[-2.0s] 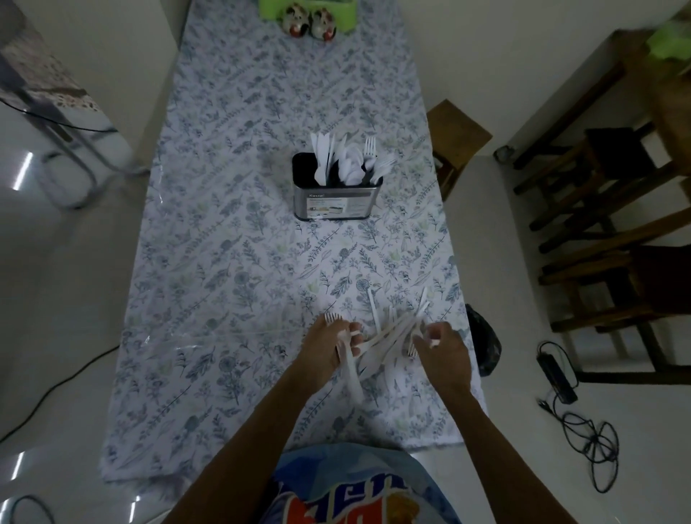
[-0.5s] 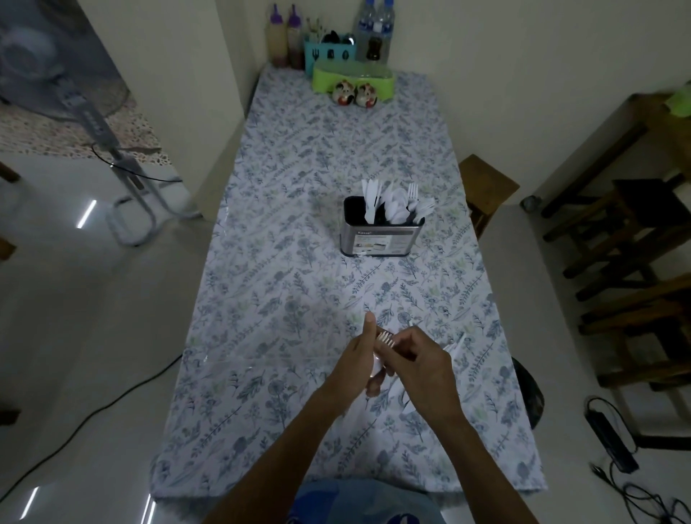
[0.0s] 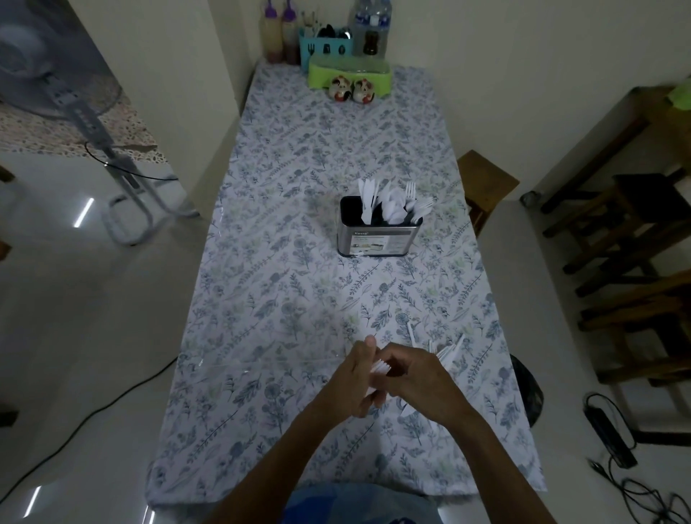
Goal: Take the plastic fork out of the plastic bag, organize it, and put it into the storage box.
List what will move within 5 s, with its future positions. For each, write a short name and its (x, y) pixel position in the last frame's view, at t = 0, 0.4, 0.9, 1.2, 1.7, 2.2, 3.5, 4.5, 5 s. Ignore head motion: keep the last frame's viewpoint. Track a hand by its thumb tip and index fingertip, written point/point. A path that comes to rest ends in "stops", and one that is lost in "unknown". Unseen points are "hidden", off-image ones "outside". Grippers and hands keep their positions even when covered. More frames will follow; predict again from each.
bunch of white plastic forks: (377, 375) (412, 263) (431, 177) (418, 189) hidden hidden hidden hidden hidden
bunch of white plastic knives: (441, 360) (441, 360) (441, 360) (441, 360) (441, 360) (429, 366) (406, 374) (360, 368) (372, 368)
left hand: (377, 338)/(383, 365) (410, 280)/(408, 267) (433, 183)/(422, 171) (430, 213)/(419, 155) (391, 319)/(390, 311) (383, 382)/(385, 381) (392, 401)/(386, 368) (369, 368)/(373, 388) (377, 368)/(385, 383)
right hand: (368, 379)/(373, 375) (417, 262)/(417, 262) (437, 166)/(439, 168) (410, 197)/(430, 159) (431, 353)/(447, 360) (401, 372)/(420, 387) (410, 390)/(413, 386) (423, 375)/(415, 359) (442, 371)/(432, 361)

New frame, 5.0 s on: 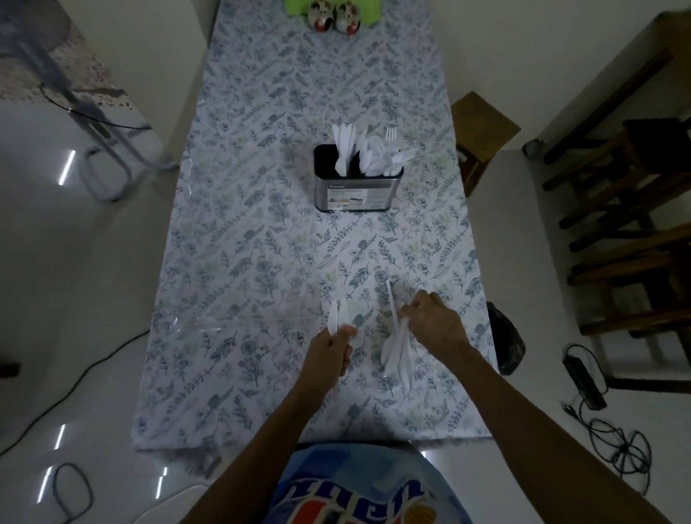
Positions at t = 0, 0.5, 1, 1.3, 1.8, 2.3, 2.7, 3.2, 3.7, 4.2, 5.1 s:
bunch of white plastic knives: (338, 327) (360, 338) (363, 334) (358, 338) (350, 341) (350, 346) (339, 345) (342, 345) (337, 346) (347, 341) (317, 317)
left hand: (347, 327)/(356, 341) (378, 336)/(387, 348) (376, 326)/(385, 333) (372, 324)/(376, 332) (363, 324)/(368, 333) (352, 325)/(366, 341) (360, 324)/(358, 341) (364, 329)/(363, 342) (352, 326)/(358, 343) (358, 324)/(364, 335) (325, 284)/(332, 294)
right hand: (418, 328)/(408, 318) (419, 330)/(429, 329) (411, 337)/(404, 337) (416, 360)/(408, 352) (414, 376)/(413, 375) (400, 338)/(398, 339) (405, 352)/(407, 341) (409, 345)/(409, 337) (400, 328)/(395, 312) (380, 326)/(374, 329) (408, 301)/(391, 313)

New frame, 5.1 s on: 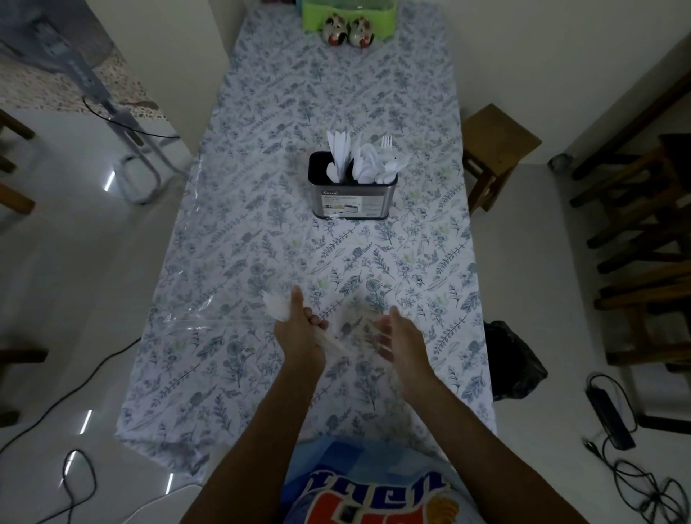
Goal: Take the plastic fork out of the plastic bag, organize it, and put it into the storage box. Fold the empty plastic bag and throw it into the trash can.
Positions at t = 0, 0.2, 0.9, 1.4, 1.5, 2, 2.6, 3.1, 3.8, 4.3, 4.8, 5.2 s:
bunch of white plastic knives: (300, 322) (323, 308) (359, 137) (345, 117) (344, 123) (341, 136) (342, 155) stops
clear plastic bag: (248, 257) (248, 257) (248, 257) (248, 257) (248, 257) (248, 257) (248, 257) (236, 266) (197, 246) (202, 198) (340, 278) (374, 324)
left hand: (306, 288)/(313, 299) (342, 287)/(354, 304) (360, 156)/(346, 138) (349, 137)/(326, 138) (349, 144)/(327, 145) (352, 152)/(327, 128) (251, 225)/(219, 209) (197, 224)/(177, 223) (153, 203)/(145, 188) (109, 163)/(108, 155) (255, 284)/(264, 259) (273, 301)/(289, 301)
right hand: (390, 310)/(373, 322) (367, 300)/(343, 314) (342, 132)/(356, 141) (340, 91)/(355, 98) (339, 101)/(353, 104) (317, 112)/(340, 100) (294, 248)/(308, 231) (291, 226)/(304, 231) (276, 225)/(280, 205) (321, 192)/(335, 197) (430, 269)/(421, 251) (478, 311)/(459, 299)

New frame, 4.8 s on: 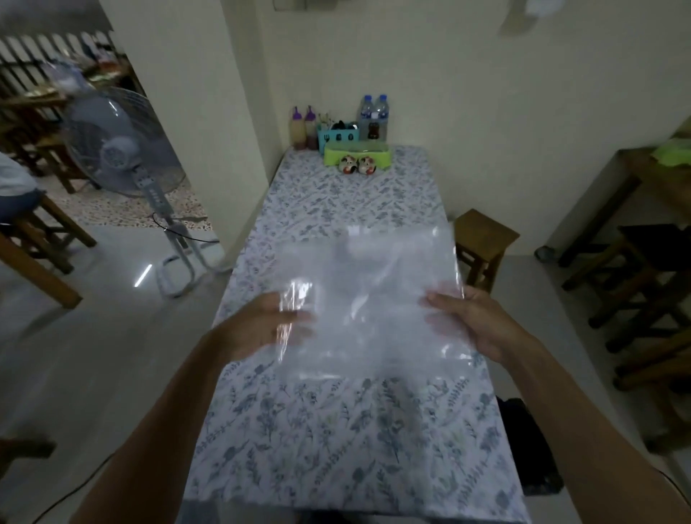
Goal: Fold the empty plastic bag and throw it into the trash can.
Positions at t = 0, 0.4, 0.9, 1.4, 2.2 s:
clear plastic bag: (369, 305) (392, 343) (400, 361) (455, 365) (582, 431)
left hand: (308, 315)/(312, 303) (317, 334)/(330, 333) (341, 353)/(344, 320) (419, 333)/(416, 313) (511, 399)/(476, 360)
right hand: (431, 302)/(424, 293) (472, 339)/(457, 331) (464, 367)/(462, 336) (532, 387)/(526, 380) (608, 434)/(605, 432)

